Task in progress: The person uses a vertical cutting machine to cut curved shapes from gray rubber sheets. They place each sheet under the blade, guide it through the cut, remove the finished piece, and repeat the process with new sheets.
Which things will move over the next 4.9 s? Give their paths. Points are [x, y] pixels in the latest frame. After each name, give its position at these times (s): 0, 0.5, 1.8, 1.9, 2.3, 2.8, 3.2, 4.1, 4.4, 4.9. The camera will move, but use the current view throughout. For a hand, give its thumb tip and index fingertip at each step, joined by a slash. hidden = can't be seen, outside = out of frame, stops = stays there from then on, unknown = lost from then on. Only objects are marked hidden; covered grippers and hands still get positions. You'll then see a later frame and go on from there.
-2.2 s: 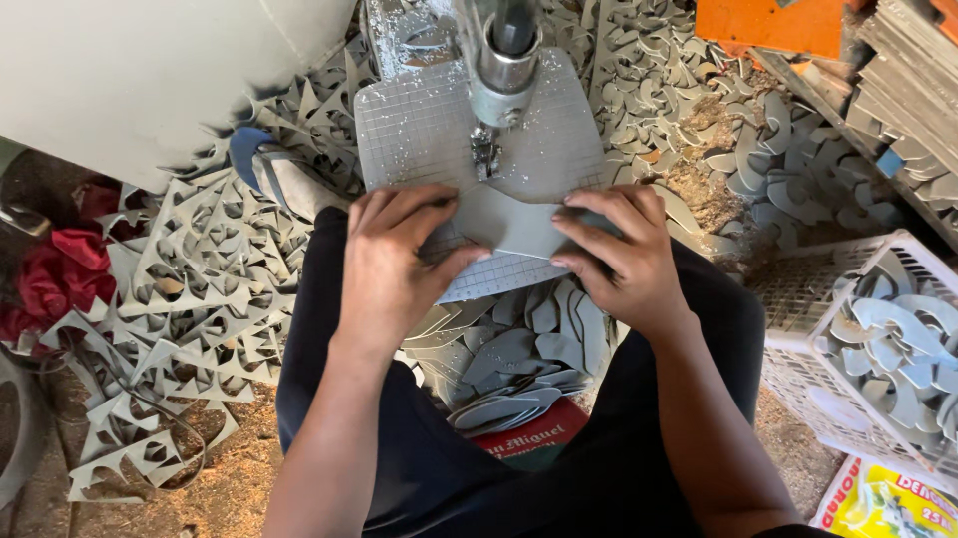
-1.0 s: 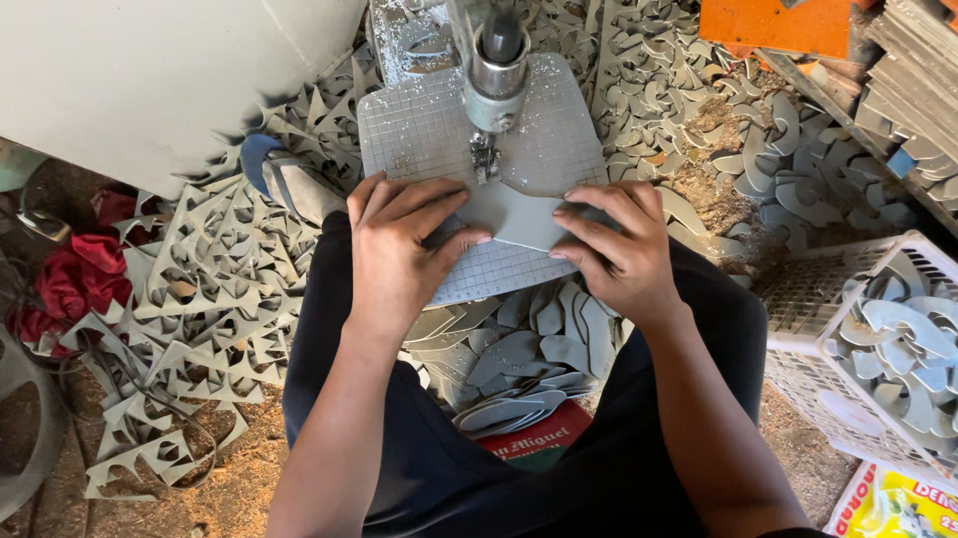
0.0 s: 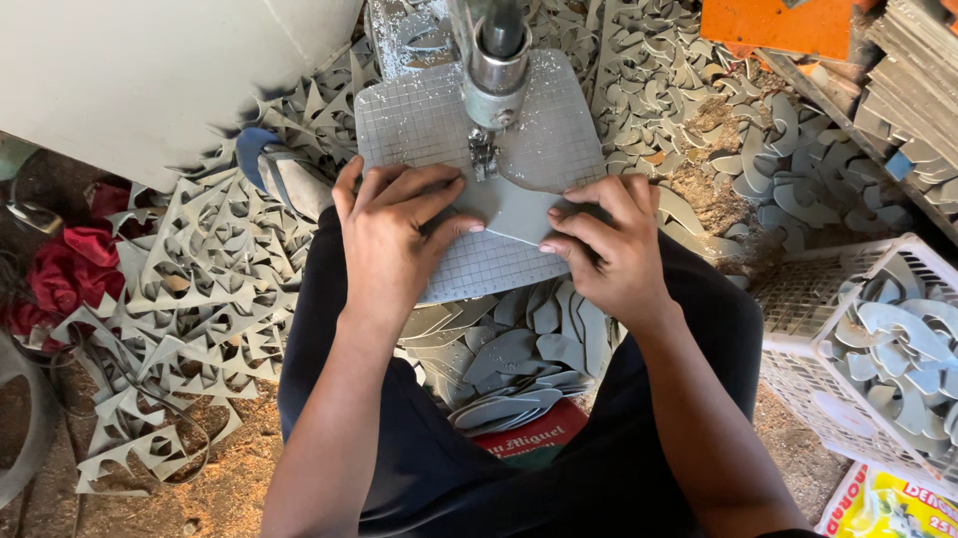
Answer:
gray rubber sheet: [512, 211] [508, 206] [501, 195] [500, 195] [499, 191] [494, 185] [489, 180] [500, 192] stops
left hand: [478, 227]/[457, 186] [473, 219]/[457, 179] [465, 204]/[449, 154] [465, 200]/[442, 146] [484, 221]/[445, 166] [494, 214]/[445, 152] [488, 208]/[446, 143] [491, 222]/[437, 141] [508, 254]/[461, 182] [510, 244]/[461, 175]
right hand: [542, 241]/[555, 224] [533, 240]/[550, 222] [523, 227]/[540, 215] [521, 225]/[541, 213] [515, 225]/[535, 213] [500, 223]/[523, 216] [492, 219]/[519, 219] [535, 257]/[546, 213] [539, 265]/[543, 222] [520, 259]/[538, 214]

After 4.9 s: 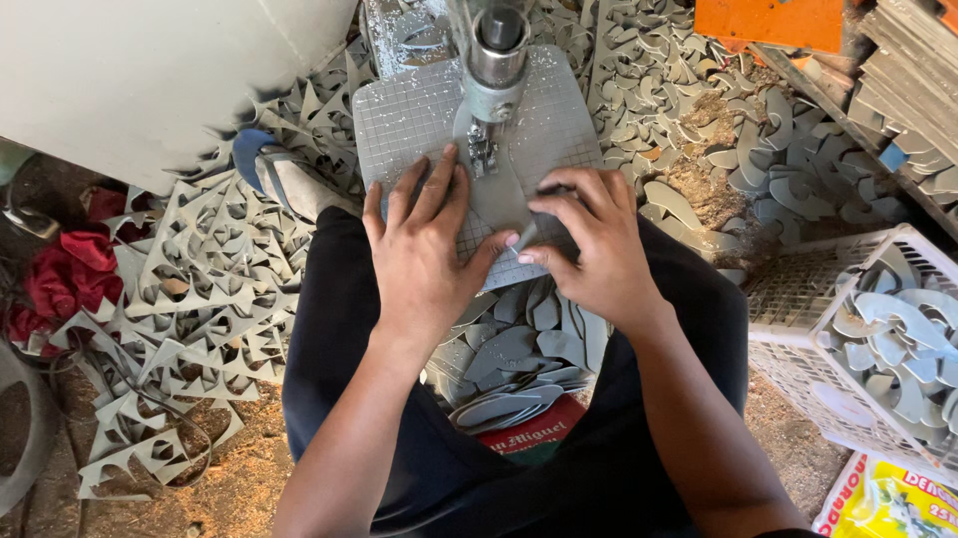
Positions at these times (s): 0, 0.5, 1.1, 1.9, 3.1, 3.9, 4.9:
gray rubber sheet: [494, 185] [495, 181] [493, 182] [494, 183] [482, 171] [475, 167] [473, 163]
left hand: [510, 240]/[459, 172] [507, 250]/[458, 190] [416, 205]/[360, 152] [518, 247]/[453, 179] [467, 244]/[306, 150] [439, 212]/[400, 177] [470, 219]/[445, 170]
right hand: [519, 255]/[536, 209] [610, 279]/[594, 226] [537, 261]/[515, 233] [534, 180]/[517, 139] [542, 184]/[524, 153] [544, 195]/[529, 154] [546, 196]/[532, 154]

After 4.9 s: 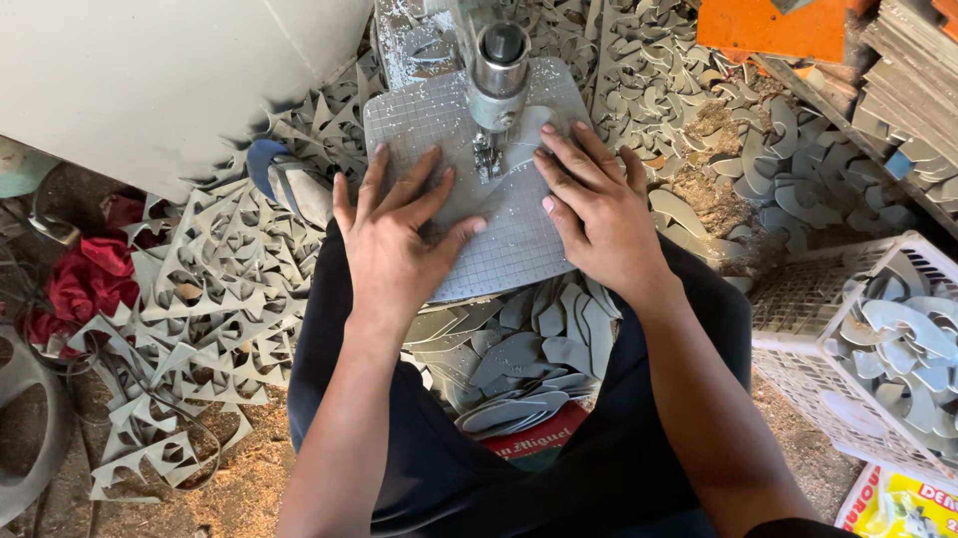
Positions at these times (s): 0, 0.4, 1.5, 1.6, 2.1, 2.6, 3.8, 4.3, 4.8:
gray rubber sheet: [479, 170] [479, 167] [467, 151] [466, 149] [436, 104] [396, 163] hidden hidden hidden
left hand: [476, 225]/[452, 178] [463, 206]/[451, 165] [455, 172]/[433, 132] [455, 170]/[431, 129] [439, 151]/[396, 141] [339, 204]/[322, 210] [458, 204]/[442, 215] [460, 205]/[446, 215] [480, 239]/[458, 217]
right hand: [550, 203]/[537, 162] [554, 210]/[541, 169] [535, 242]/[534, 195] [534, 242]/[536, 194] [537, 234]/[552, 187] [664, 192]/[672, 170] [487, 309]/[500, 282] [485, 292]/[488, 272] [624, 233]/[636, 232]

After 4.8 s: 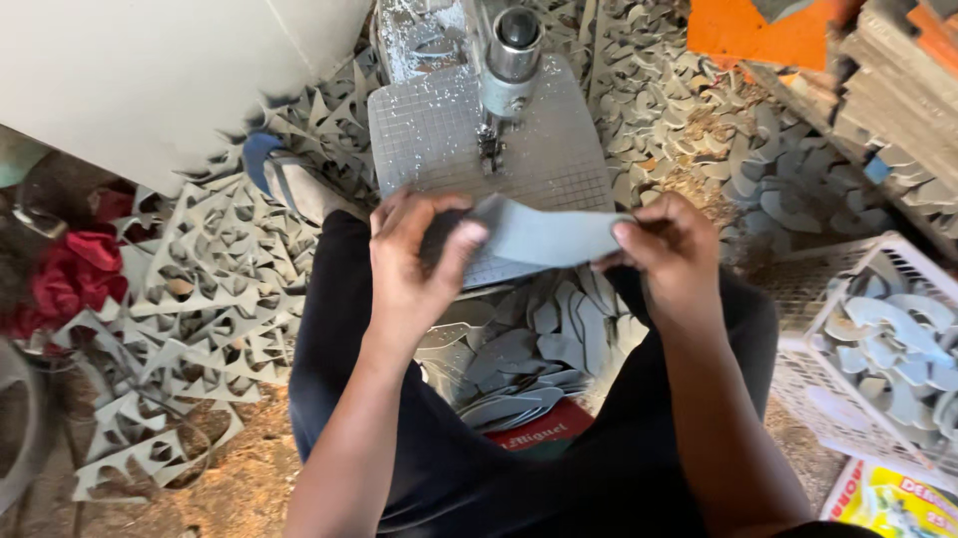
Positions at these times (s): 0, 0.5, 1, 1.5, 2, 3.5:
gray rubber sheet: [542, 236] [521, 219] [520, 210] [520, 208] [520, 206] [513, 197]
left hand: [482, 230]/[460, 208] [486, 242]/[463, 203] [485, 228]/[469, 189] [485, 226]/[469, 189] [483, 223]/[465, 184] [493, 210]/[465, 160]
right hand: [622, 226]/[633, 226] [557, 252]/[560, 200] [552, 244]/[563, 194] [549, 241]/[564, 196] [548, 233]/[565, 195] [534, 228]/[561, 193]

